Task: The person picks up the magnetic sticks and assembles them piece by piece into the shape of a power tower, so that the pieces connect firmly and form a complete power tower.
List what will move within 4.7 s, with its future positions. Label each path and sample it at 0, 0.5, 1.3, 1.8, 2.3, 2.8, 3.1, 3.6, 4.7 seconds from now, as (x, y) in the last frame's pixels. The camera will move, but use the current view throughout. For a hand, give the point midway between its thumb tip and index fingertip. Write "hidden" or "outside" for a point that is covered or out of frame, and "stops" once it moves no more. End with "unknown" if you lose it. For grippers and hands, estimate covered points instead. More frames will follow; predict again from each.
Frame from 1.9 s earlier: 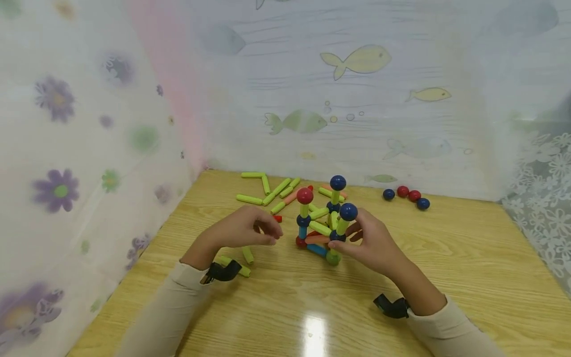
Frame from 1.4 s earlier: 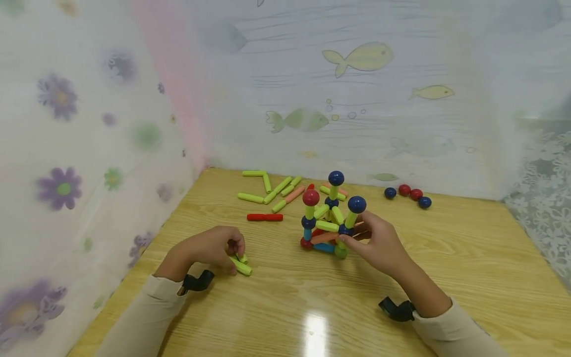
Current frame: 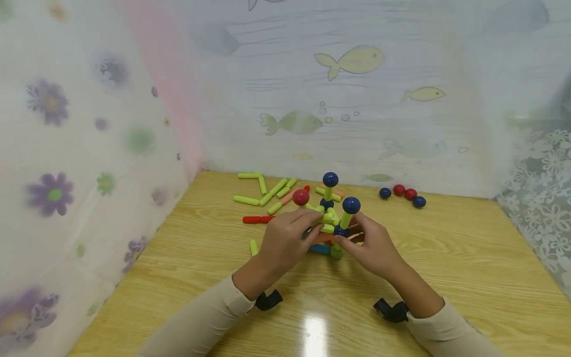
long lime-green magnetic stick: (324, 219) (324, 215) (323, 214) (317, 210) hidden hidden hidden hidden hidden
long orange magnetic stick: (362, 233) (362, 233) (362, 233) (362, 233) (362, 233) (362, 233) (362, 232) (363, 233) (373, 207)
left hand: (322, 222) (312, 223) (306, 220) (307, 215) (320, 223) (314, 218) (311, 222) (308, 220) (306, 220)
right hand: (335, 232) (336, 229) (340, 221) (331, 234) (353, 216) (362, 225) (364, 227) (364, 232) (383, 201)

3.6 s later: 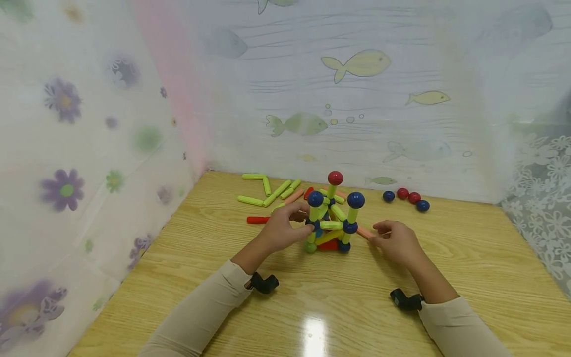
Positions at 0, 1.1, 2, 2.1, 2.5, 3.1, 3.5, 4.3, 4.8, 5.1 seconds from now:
long orange magnetic stick: (367, 234) (378, 208) (335, 218) (336, 218) (338, 216) (338, 216) (339, 216) (327, 209) stops
left hand: (311, 221) (310, 221) (311, 223) (311, 223) (315, 226) (315, 225) (316, 225) (318, 218) (291, 211) (256, 203)
right hand: (367, 234) (387, 203) (346, 217) (348, 218) (352, 218) (353, 204) (355, 207) (335, 227) stops

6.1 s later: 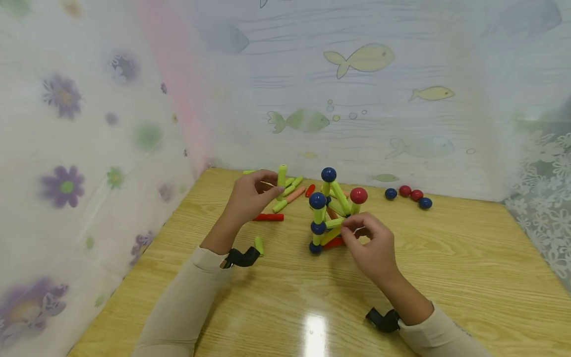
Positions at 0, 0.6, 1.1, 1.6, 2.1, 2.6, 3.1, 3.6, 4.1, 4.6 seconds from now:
long lime-green magnetic stick: (282, 178) (329, 215) stops
short red magnetic stick: (260, 217) (260, 217) (260, 217) (260, 217) (260, 217) (260, 217) (258, 217) (256, 217) (263, 212) (316, 177)
left hand: (280, 185) (324, 220) (315, 224) (307, 226) (307, 226) (307, 227) (304, 223) (261, 211) (264, 212) (316, 181)
right hand: (340, 225) (341, 222) (342, 219) (345, 210) (352, 209) (344, 219) stops

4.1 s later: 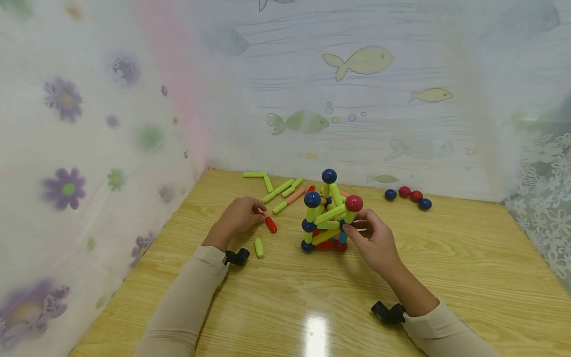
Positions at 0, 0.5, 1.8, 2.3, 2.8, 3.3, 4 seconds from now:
long lime-green magnetic stick: (336, 196) (336, 196) hidden hidden (335, 192) (336, 201) (337, 214)
short red magnetic stick: (263, 213) (317, 179) (336, 201) (336, 202) (333, 201) (328, 198) (320, 191)
left hand: (264, 213) (316, 182) (343, 203) (342, 204) (325, 201) (324, 193) (322, 194)
right hand: (344, 220) (343, 220) (343, 220) (343, 220) (344, 220) (335, 235) (343, 222)

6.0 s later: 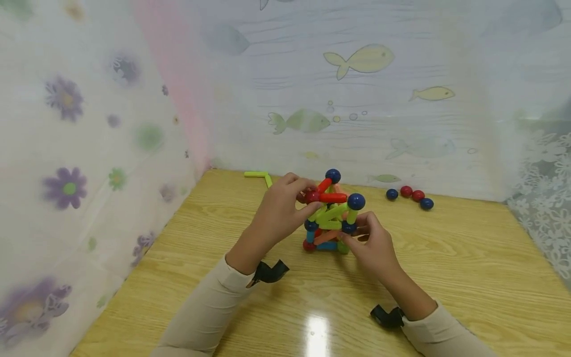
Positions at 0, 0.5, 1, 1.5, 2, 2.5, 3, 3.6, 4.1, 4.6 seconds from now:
long lime-green magnetic stick: (333, 213) (335, 212) (334, 213) (333, 213) (332, 214) (327, 215) (323, 212) (310, 211) hidden hidden
long orange magnetic stick: (338, 190) hidden hidden hidden (339, 191) (343, 195) (345, 197) (337, 208) (327, 222) (324, 221)
short red magnetic stick: (324, 185) (327, 184) (326, 185) (326, 185) (325, 186) (327, 186) (329, 185) (326, 187) (328, 194) (336, 193)
short red magnetic stick: (334, 197) (340, 198) (341, 200) (339, 200) (335, 200) (330, 201) (326, 199) (315, 198) (310, 199) (317, 190)
short lime-green magnetic stick: hidden hidden hidden hidden hidden (260, 247) (266, 246) (281, 213) (307, 186) (327, 202)
left hand: (318, 199) (330, 195) (331, 198) (329, 198) (319, 193) (275, 214) (262, 244) (275, 215) (300, 191) (319, 206)
right hand: (342, 228) (342, 228) (341, 229) (341, 230) (340, 230) (339, 239) (333, 240) (333, 220) (332, 229) (330, 229)

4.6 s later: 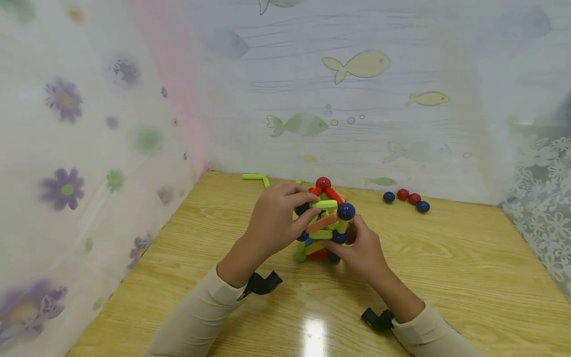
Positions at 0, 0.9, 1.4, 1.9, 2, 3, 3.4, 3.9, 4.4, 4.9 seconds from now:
magnetic stick-and-ball tower: (322, 224) (324, 224) (331, 223) (359, 222) (359, 222) (357, 221) (357, 221) (357, 221) (355, 220) (339, 219)
long orange magnetic stick: (322, 223) (326, 223) (331, 222) (360, 222) (360, 222) (357, 221) (357, 221) (357, 221) (355, 220) (327, 215)
short red magnetic stick: (334, 195) (335, 196) (343, 196) (373, 196) (373, 196) (372, 196) (371, 196) (371, 196) (372, 198) (354, 204)
short red magnetic stick: (315, 192) (317, 192) (324, 194) (352, 194) (352, 194) (351, 193) (353, 192) (353, 192) (352, 192) (344, 190)
short lime-green magnetic stick: (325, 204) (327, 210) (334, 208) (365, 208) (365, 208) (362, 207) (363, 207) (361, 207) (359, 208) (332, 200)
short lime-green magnetic stick: (279, 209) (279, 209) (279, 209) (279, 209) (279, 207) (334, 179) (344, 186) (344, 187) (343, 185) (328, 173)
short lime-green magnetic stick: hidden hidden hidden (315, 212) (315, 212) (315, 212) (315, 212) (315, 212) (316, 212) (302, 201)
left hand: (317, 208) (320, 212) (308, 201) (279, 201) (281, 203) (333, 179) (344, 184) (329, 182) (312, 212) (304, 197)
right hand: (328, 231) (328, 233) (334, 231) (361, 232) (362, 232) (358, 233) (357, 233) (357, 234) (355, 240) (332, 253)

